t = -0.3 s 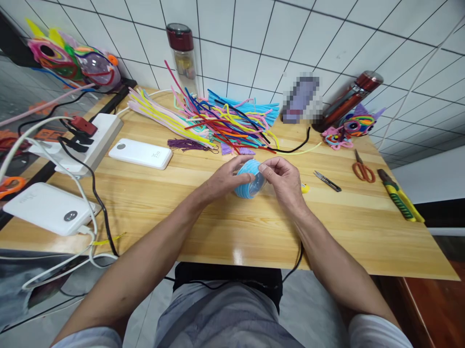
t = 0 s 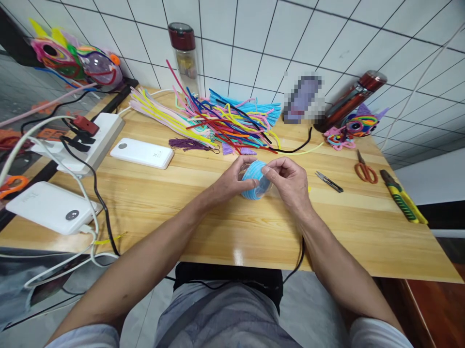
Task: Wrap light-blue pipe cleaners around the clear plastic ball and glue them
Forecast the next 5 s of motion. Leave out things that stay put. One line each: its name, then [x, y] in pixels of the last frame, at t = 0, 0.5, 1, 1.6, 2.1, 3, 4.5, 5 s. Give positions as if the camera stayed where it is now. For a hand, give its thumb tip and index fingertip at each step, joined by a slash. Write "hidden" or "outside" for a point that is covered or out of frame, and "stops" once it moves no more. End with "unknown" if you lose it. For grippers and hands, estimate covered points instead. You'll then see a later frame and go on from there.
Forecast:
clear plastic ball wrapped in light-blue pipe cleaners: [255, 180] [254, 181] [253, 180] [250, 181] [249, 181] [252, 185] [247, 169] [247, 168]
yellow hot glue gun: [307, 190] [307, 190] [307, 190] [307, 190] [307, 190] hidden [328, 179] [307, 164]
left hand: [262, 183]/[256, 162] [262, 181]/[254, 165] [256, 178]/[251, 164] [255, 171]/[249, 163] [256, 176]/[247, 164] [260, 187]/[255, 167] [252, 171]/[241, 152] [251, 173]/[242, 152]
right hand: [260, 168]/[266, 171] [263, 169]/[264, 173] [266, 171]/[259, 172] [266, 176]/[255, 171] [264, 178]/[252, 171] [266, 189]/[257, 182] [315, 191]/[302, 183] [299, 175]/[288, 173]

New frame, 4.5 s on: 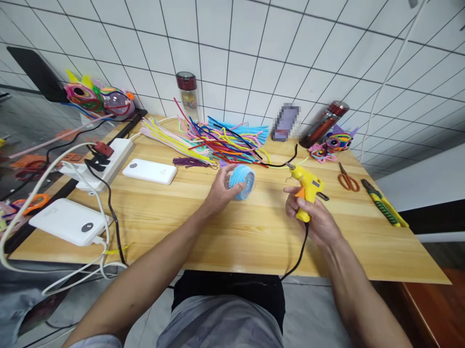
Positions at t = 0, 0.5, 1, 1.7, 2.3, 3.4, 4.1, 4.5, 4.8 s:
yellow hot glue gun: [307, 188] [289, 174] [282, 182] [282, 179] [283, 180] [282, 180] [282, 179] stops
right hand: [296, 197]/[287, 192] [283, 185]/[275, 183] [284, 192]/[279, 203] [285, 188]/[273, 197] [281, 191]/[269, 197] [277, 193]/[269, 202] stops

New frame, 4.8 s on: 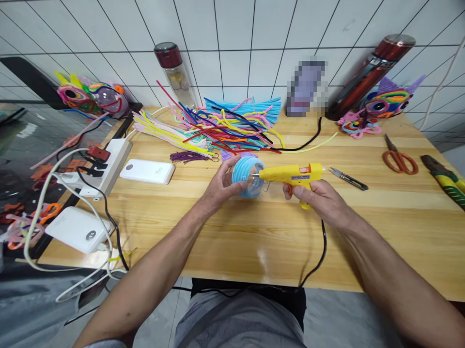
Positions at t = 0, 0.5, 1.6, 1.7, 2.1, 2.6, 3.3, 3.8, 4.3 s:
yellow hot glue gun: [296, 178] [296, 176] [314, 200] [315, 201] [311, 190] stops
small black thread snips: [349, 179] [349, 179] [349, 179] [349, 179] [343, 176] [361, 160] [279, 177] [278, 185] [273, 194]
left hand: [248, 183]/[242, 158] [249, 183]/[241, 158] [241, 174]/[239, 155] [242, 175]/[239, 156] [248, 182]/[245, 160] [255, 191]/[250, 164] [256, 193]/[249, 163] [258, 195]/[249, 165] [260, 195]/[249, 164]

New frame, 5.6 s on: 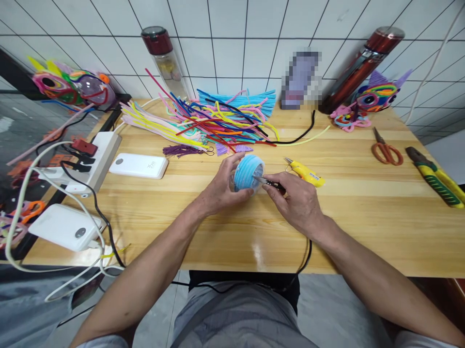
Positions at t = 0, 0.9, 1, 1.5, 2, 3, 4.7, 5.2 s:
clear plastic ball wrapped in light-blue pipe cleaners: [248, 174] [247, 175] [247, 175] [248, 175] [248, 175] [247, 174] [249, 95] [252, 73]
small black thread snips: [269, 182] [269, 183] [269, 183] [269, 183] [269, 183] hidden [338, 158] [338, 158]
left hand: [256, 193]/[247, 155] [256, 183]/[246, 156] [256, 183]/[245, 156] [256, 182]/[245, 156] [256, 182]/[246, 156] [253, 181]/[245, 156] [243, 75]/[247, 84] [252, 52]/[246, 61]
right hand: [265, 184]/[260, 180] [264, 185]/[259, 180] [264, 185]/[259, 180] [265, 184]/[259, 178] [265, 184]/[260, 179] [292, 122]/[290, 119] [302, 109]/[297, 112] [429, 157]/[432, 172]

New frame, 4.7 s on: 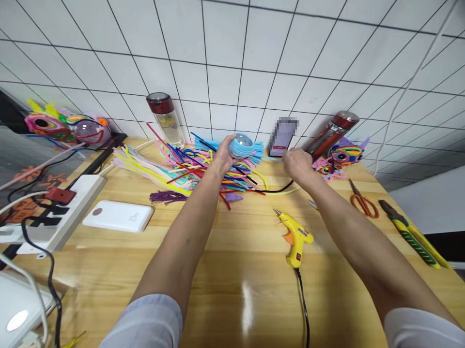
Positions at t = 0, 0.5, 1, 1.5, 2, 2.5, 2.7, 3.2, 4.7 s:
clear plastic ball wrapped in light-blue pipe cleaners: [240, 147] [243, 138] [251, 234] [242, 237] [245, 238] stops
long light-blue pipe cleaner: hidden [399, 200] [353, 190] [319, 206] [298, 215] [305, 215] [309, 213] [302, 210] [275, 217]
left hand: [235, 132]/[238, 137] [243, 125]/[238, 127] [260, 245]/[253, 208] [250, 250]/[240, 215] [252, 254]/[246, 219] [253, 255]/[247, 219] [253, 255]/[247, 219] [254, 253]/[249, 220] [252, 248]/[246, 220]
right hand: [286, 161]/[282, 162] [399, 236]/[404, 247] [298, 261]/[298, 241] [262, 241]/[267, 236] [255, 242]/[261, 237] [255, 243]/[261, 236] [255, 244]/[261, 235] [254, 243]/[260, 236] [264, 234]/[275, 231]

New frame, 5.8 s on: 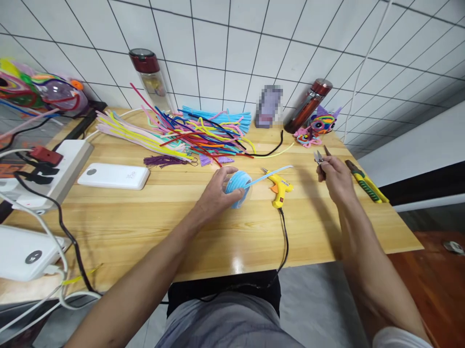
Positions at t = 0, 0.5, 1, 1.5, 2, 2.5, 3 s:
small black thread snips: [320, 162] [267, 179] [265, 176] [264, 178] [264, 180] [264, 182] [265, 188]
long light-blue pipe cleaner: [271, 174] [276, 172] [263, 162] [263, 161] [258, 162] [250, 160] [245, 158]
left hand: [242, 191]/[238, 174] [244, 195]/[239, 176] [244, 196]/[241, 176] [244, 196]/[241, 176] [244, 204]/[251, 179] [243, 202]/[251, 182] [244, 201]/[248, 183]
right hand: [316, 161]/[309, 165] [250, 181]/[262, 191] [250, 182]/[262, 189] [249, 181]/[259, 189] [247, 184]/[251, 187] [247, 184]/[247, 186] [261, 194]/[257, 190]

